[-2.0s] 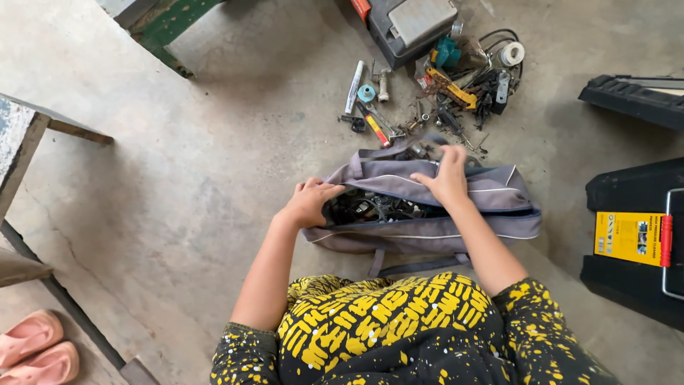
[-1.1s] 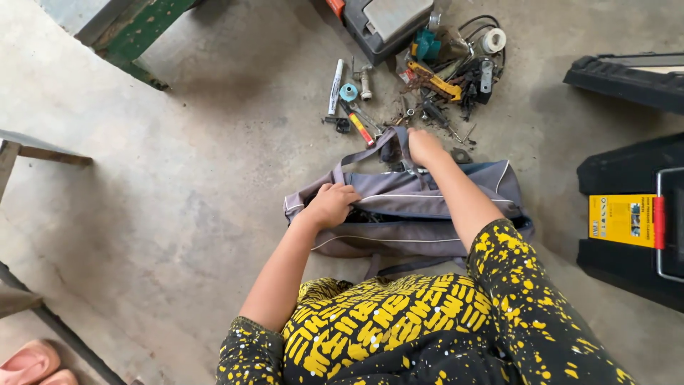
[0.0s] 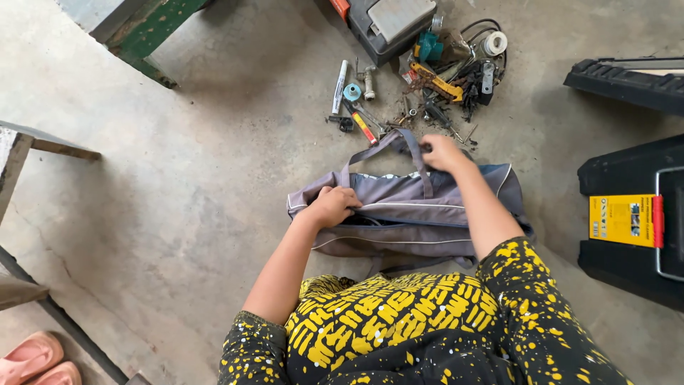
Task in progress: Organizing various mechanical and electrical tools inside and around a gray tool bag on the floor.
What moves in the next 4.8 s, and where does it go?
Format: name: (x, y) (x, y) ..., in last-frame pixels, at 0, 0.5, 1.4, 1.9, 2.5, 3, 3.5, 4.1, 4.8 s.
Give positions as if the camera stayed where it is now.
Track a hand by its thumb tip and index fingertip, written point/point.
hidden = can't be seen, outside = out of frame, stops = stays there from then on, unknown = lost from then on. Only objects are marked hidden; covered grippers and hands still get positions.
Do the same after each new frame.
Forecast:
gray tool bag: (406, 212) (403, 201) (406, 195) (404, 205) (398, 202) (403, 201) (407, 199) (409, 193) (412, 198)
short metal pipe sleeve: (462, 151) (462, 143) (351, 180) hidden hidden hidden hidden (352, 173) hidden
black-handled tool: (437, 114) (437, 114) (437, 114) (437, 114) (437, 114) (437, 114) (466, 95) hidden hidden
left hand: (348, 215)/(359, 208) (344, 167)/(349, 162) (333, 171)/(351, 150) (350, 198)/(349, 202) (351, 197)/(348, 202) (348, 198)/(348, 203) (358, 190)/(366, 169) (352, 207)/(347, 184) (345, 242)/(358, 175)
right hand: (416, 160)/(421, 148) (464, 135)/(461, 134) (366, 182)/(359, 170) (462, 169)/(477, 155) (449, 156)/(457, 148) (427, 141)/(440, 118) (459, 115)/(466, 113) (397, 199)/(387, 166) (406, 135)/(410, 123)

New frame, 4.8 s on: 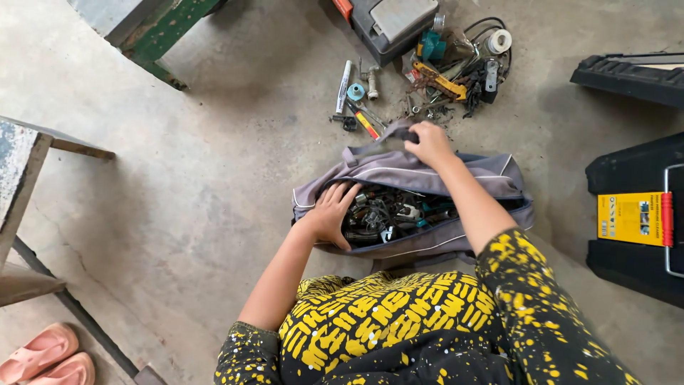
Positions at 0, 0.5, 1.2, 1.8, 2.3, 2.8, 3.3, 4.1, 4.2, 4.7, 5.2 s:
gray tool bag: (411, 206) (409, 205) (398, 201) (404, 199) (406, 200) (408, 207) (405, 214) (402, 206) (399, 207) (411, 204) (408, 204)
small black part: (406, 135) (434, 211) hidden hidden hidden hidden hidden hidden hidden hidden hidden
yellow-handled rusty tool: (442, 81) (442, 81) (442, 81) (426, 105) (443, 92) (495, 89) (378, 195) (393, 190) stops
round black horn with metal bracket: (488, 80) (488, 80) (488, 80) (488, 80) (488, 80) (488, 80) (488, 80) (486, 135) (479, 134) (491, 131) (450, 184)
left hand: (345, 251)/(358, 183) (347, 248)/(357, 177) (348, 250)/(359, 182) (348, 244)/(356, 179) (351, 240)/(359, 176) (349, 245)/(360, 180) (349, 245)/(352, 179) (353, 251)/(375, 181) (361, 244)/(379, 183) (403, 188)/(418, 178) (425, 160)/(452, 149)
right hand: (406, 142)/(411, 130) (437, 224)/(432, 202) (449, 84)/(445, 68) (441, 112)/(442, 106) (453, 125)/(459, 105) (492, 127)/(509, 102) (396, 225)/(400, 201) (490, 134)/(502, 129) (482, 134)/(501, 132) (508, 136)/(506, 137) (483, 190)/(479, 192)

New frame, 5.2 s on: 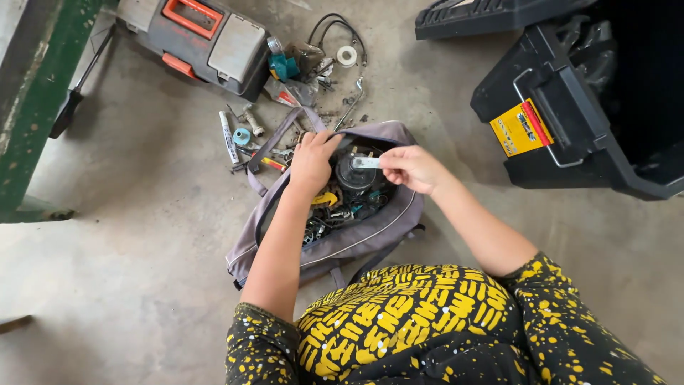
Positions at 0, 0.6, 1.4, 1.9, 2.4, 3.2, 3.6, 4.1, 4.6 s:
round black horn with metal bracket: (357, 168) (373, 181) hidden hidden hidden hidden hidden hidden hidden
teal and yellow gas regulator: (283, 66) (283, 66) (283, 66) (284, 78) (325, 136) (374, 192) stops
left hand: (324, 158)/(341, 138) (321, 187)/(338, 162) (292, 191)/(285, 174) (285, 195)/(284, 171) (283, 194)/(280, 168) (333, 248)/(343, 236) (339, 222)/(324, 214) (366, 248)/(352, 246) (345, 220)/(333, 223)
right hand: (386, 159)/(384, 162) (395, 176)/(407, 154) (277, 85)/(281, 49) (288, 91)/(288, 78) (345, 134)/(344, 125) (363, 224)/(368, 197) (373, 223)/(383, 200) (394, 241)/(395, 230) (296, 113)/(288, 104)

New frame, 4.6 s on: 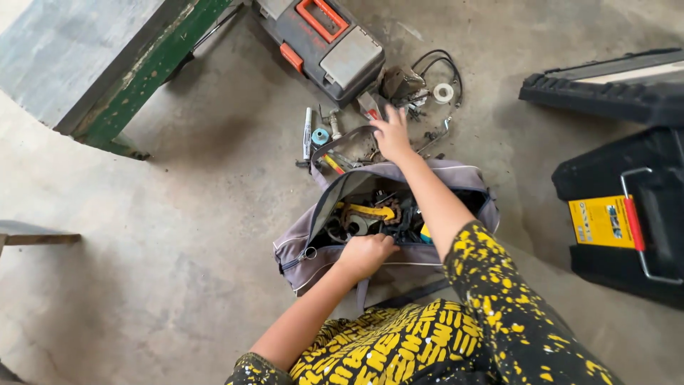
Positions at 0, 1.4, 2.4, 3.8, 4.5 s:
clear plastic bag of parts: (372, 108) (385, 221) (375, 228) stops
rusty metal part: (400, 84) (400, 84) (389, 96) hidden hidden
left hand: (397, 251)/(383, 251) (371, 262)/(374, 256) (368, 233)/(364, 227) (343, 260)/(334, 255) (327, 235)/(309, 213)
right hand: (377, 132)/(373, 121) (396, 199)/(393, 201) (373, 123)/(387, 90) (336, 255)/(327, 240) (341, 180)/(351, 181)

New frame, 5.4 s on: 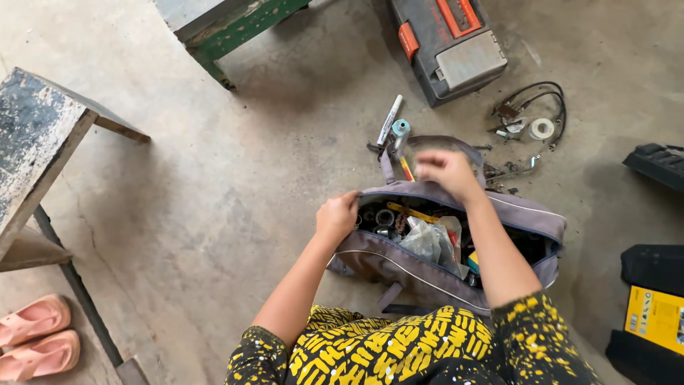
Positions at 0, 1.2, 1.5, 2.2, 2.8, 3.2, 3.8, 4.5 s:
gray tool bag: (444, 244) (443, 251) (444, 250) (445, 245) (451, 243) (451, 242) (450, 242) (474, 260)
red and yellow handled tool: (406, 168) (406, 168) (401, 156) (379, 155) (407, 221) hidden hidden (434, 209)
white marker pen: (390, 120) (390, 120) (390, 120) (390, 120) (390, 120) (390, 120) (404, 136) (532, 256)
left hand: (357, 202)/(359, 196) (368, 237)/(366, 235) (369, 236)/(366, 236) (356, 221)/(364, 216) (362, 220)/(377, 194) (367, 237)/(381, 214) (365, 230)/(377, 207) (369, 170)/(365, 159)
right hand: (419, 170)/(416, 158) (434, 152)/(432, 148) (402, 168)/(417, 147) (370, 168)/(387, 159) (407, 238)/(405, 219) (393, 137)/(396, 128) (407, 150)/(406, 147) (505, 237)/(502, 226)

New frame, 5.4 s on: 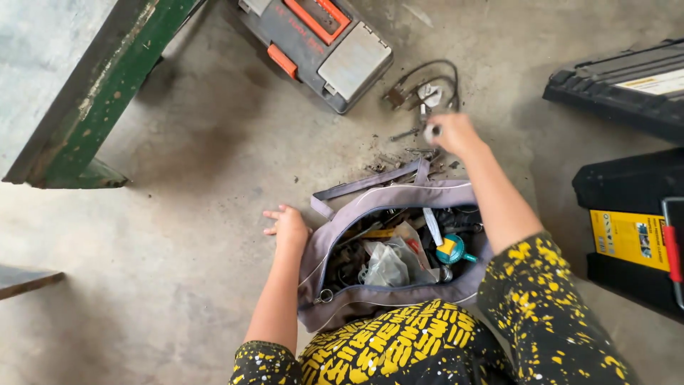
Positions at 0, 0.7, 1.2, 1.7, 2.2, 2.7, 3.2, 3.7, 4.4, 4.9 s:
white tape roll: (432, 133) (420, 139) (420, 139) (403, 156) (399, 158) (428, 141) (419, 233) stops
black cable with metal fitting: (425, 80) (422, 85) (408, 105) (395, 129) (393, 141) (413, 118) (398, 223) hidden hidden hidden
long metal wrench: (431, 143) (431, 143) (431, 143) (431, 143) (431, 143) (431, 143) (431, 143) (431, 143) (448, 148) (470, 188)
left hand: (309, 233)/(278, 206) (308, 232)/(276, 205) (307, 232)/(276, 205) (305, 229)/(278, 204) (301, 213)/(287, 198) (396, 274)/(390, 247) (403, 300)/(402, 292) (349, 224)/(366, 206) (365, 240)/(372, 231) (364, 219)/(364, 213)
right hand: (431, 143)/(429, 123) (447, 91)/(449, 86) (410, 132)/(412, 109) (396, 174)/(397, 132) (394, 175)/(400, 147) (416, 148)/(430, 132) (423, 254)/(412, 221) (439, 219)/(437, 215) (451, 152)/(450, 152) (507, 191)/(507, 185)

